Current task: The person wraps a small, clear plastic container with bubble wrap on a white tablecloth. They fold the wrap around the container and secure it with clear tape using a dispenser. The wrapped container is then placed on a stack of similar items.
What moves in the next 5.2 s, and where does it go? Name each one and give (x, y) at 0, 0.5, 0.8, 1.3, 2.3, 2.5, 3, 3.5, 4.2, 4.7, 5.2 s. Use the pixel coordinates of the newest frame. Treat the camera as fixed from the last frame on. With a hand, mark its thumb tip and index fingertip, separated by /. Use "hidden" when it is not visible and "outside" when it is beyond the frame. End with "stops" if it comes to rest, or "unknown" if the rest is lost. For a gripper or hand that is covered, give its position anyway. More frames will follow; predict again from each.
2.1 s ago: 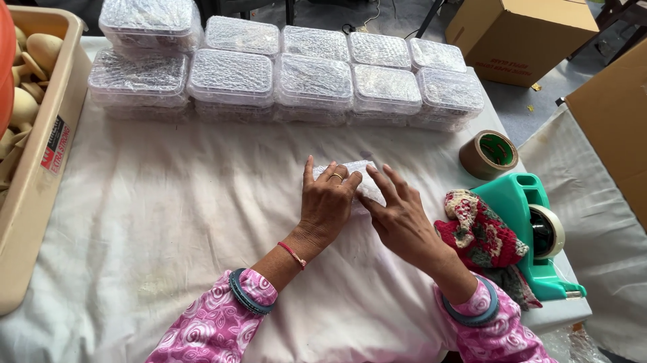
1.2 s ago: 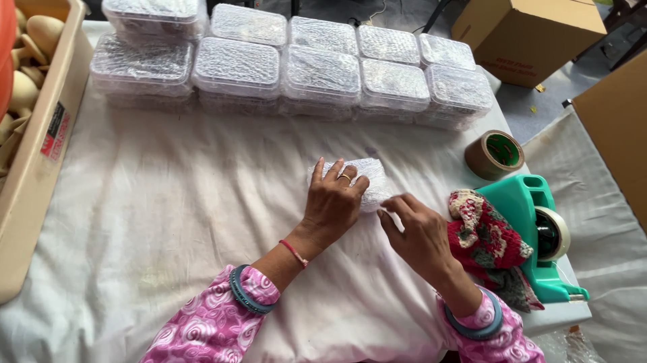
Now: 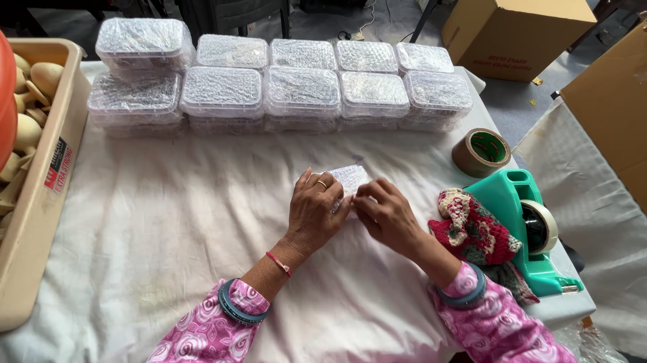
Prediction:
left hand: (350, 195)/(339, 195) (349, 199)/(340, 194) (348, 201)/(343, 189) (349, 199)/(342, 193) (309, 184)/(306, 170) (321, 204)/(306, 179) (338, 194)/(339, 178) (328, 196)/(327, 182) (323, 180)/(325, 169) (336, 188)/(328, 178) (334, 185)/(329, 178)
right hand: (356, 205)/(359, 202) (356, 172)/(355, 148) (346, 180)/(342, 154) (364, 191)/(353, 158) (346, 194)/(341, 180) (346, 195)/(341, 181) (347, 195)/(341, 185) (348, 191)/(355, 158) (350, 192)/(354, 169) (342, 192)/(339, 171) (328, 169)/(328, 158)

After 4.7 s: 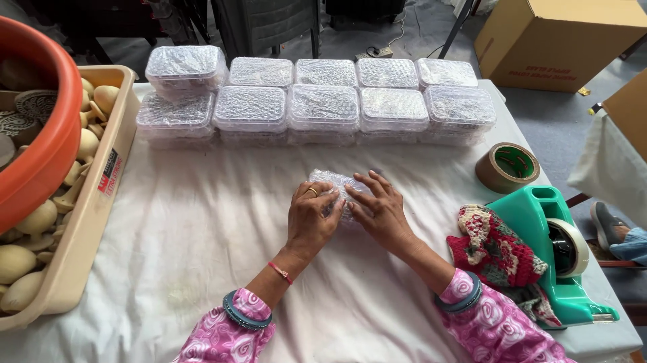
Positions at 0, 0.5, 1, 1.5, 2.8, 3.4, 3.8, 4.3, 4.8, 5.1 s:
left hand: (343, 202)/(336, 192) (342, 199)/(337, 192) (341, 198)/(335, 194) (335, 197)/(332, 179) (333, 196)/(329, 184) (340, 204)/(336, 198) stops
right hand: (351, 206)/(348, 186) (337, 183)/(338, 174) (346, 179)/(355, 165) (356, 206)/(348, 190) (352, 211)/(340, 194) (350, 212)/(339, 193) (349, 212)/(339, 194) (348, 212)/(333, 186) (376, 230)/(371, 198) (562, 236)/(556, 228)

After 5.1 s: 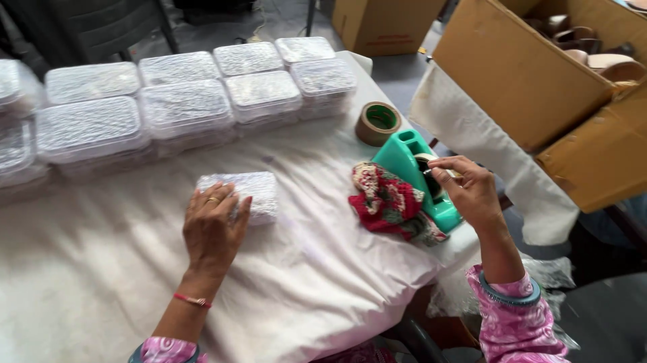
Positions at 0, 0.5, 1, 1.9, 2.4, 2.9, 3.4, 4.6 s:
left hand: (248, 200)/(237, 197) (241, 202)/(233, 196) (240, 203)/(233, 198) (250, 205)/(233, 198) (242, 205)/(224, 198) (253, 206)/(234, 198) (258, 201)/(240, 196) (256, 201)/(239, 193)
right hand: (436, 170)/(430, 164) (462, 194)/(454, 198) (458, 203)/(455, 205) (474, 227)/(467, 230) (459, 244)/(456, 248) (251, 187)/(257, 191) (235, 180)/(252, 181) (247, 187)/(266, 178)

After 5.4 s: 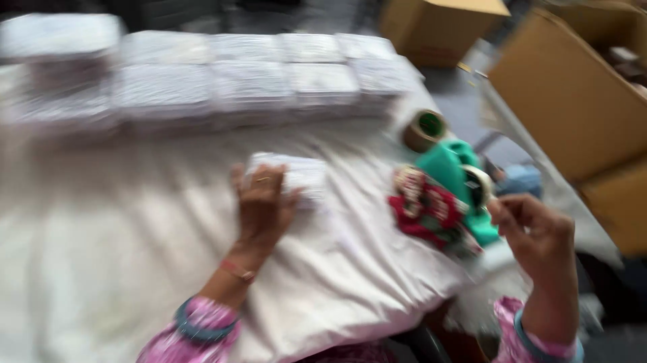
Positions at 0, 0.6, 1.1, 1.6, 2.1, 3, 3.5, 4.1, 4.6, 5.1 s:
bubble-wrapped clear plastic container: (288, 182) (285, 180) (284, 180) (282, 178) (290, 179) (296, 179) (296, 179) (297, 181) (297, 179) (304, 178)
left hand: (300, 187)/(284, 167) (291, 190)/(247, 154) (288, 191)/(246, 155) (287, 187)/(246, 154) (292, 186)/(251, 154) (308, 192)/(267, 152) (306, 192)/(287, 157) (306, 192)/(285, 159) (306, 192)/(288, 160) (275, 168)/(266, 148)
right hand: (495, 207)/(493, 207) (495, 220)/(491, 221) (521, 239)/(516, 243) (509, 251)/(500, 254) (502, 266)/(500, 258) (288, 172)/(306, 170) (291, 175)/(304, 173) (301, 174)/(309, 167) (307, 182)/(334, 180) (338, 165)/(340, 167)

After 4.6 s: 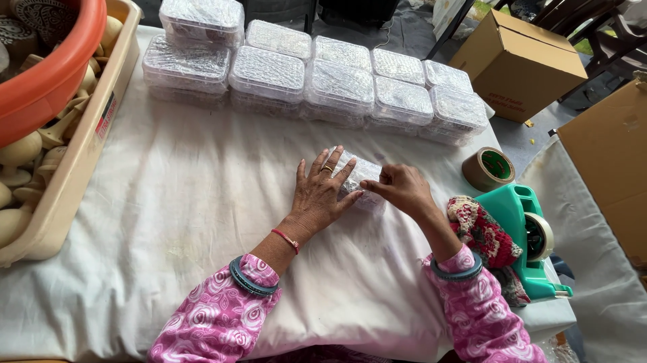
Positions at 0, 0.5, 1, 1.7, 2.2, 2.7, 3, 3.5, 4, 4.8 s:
bubble-wrapped clear plastic container: (355, 180) (362, 182) (362, 175) (362, 190) (362, 191) (363, 189) (364, 190) (361, 192) (360, 189) (363, 193)
left hand: (362, 194)/(352, 161) (343, 164)/(337, 145) (326, 150)/(323, 138) (345, 173)/(332, 153) (344, 175)/(335, 151) (344, 174)/(335, 149) (344, 174)/(334, 150) (342, 177)/(331, 159) (339, 169)/(330, 154) (353, 173)/(352, 172)
right hand: (362, 186)/(388, 191) (396, 178)/(394, 181) (385, 196)/(393, 173) (386, 197)/(393, 173) (387, 195)/(392, 175) (367, 216)/(390, 173) (364, 223)/(389, 171) (391, 195)/(392, 178) (386, 195)/(385, 185) (396, 190)/(389, 180)

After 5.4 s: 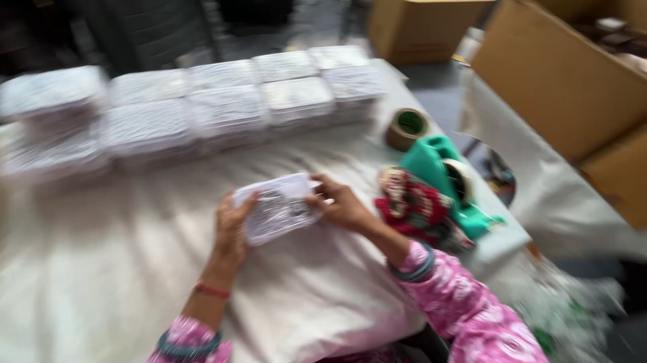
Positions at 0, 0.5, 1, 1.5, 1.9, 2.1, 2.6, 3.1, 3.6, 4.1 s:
bubble-wrapped clear plastic container: (278, 208) (264, 201) (265, 203) (263, 204) (265, 203) (265, 203) (267, 203) (276, 200) stops
left hand: (256, 191)/(255, 190) (239, 188)/(240, 185) (241, 191)/(240, 188) (240, 193)/(239, 190) (242, 192)/(241, 190) (242, 191)/(242, 188) (244, 191)/(244, 188) (252, 187)/(253, 186) (256, 189)/(254, 189) (258, 190)/(255, 196)
right hand: (308, 199)/(309, 178) (502, 214)/(500, 211) (487, 214)/(480, 214) (487, 209)/(482, 212) (488, 209)/(483, 209) (503, 218)/(499, 219) (501, 237)/(499, 233) (500, 258)/(497, 252) (322, 222)/(324, 216) (304, 215)/(307, 208)

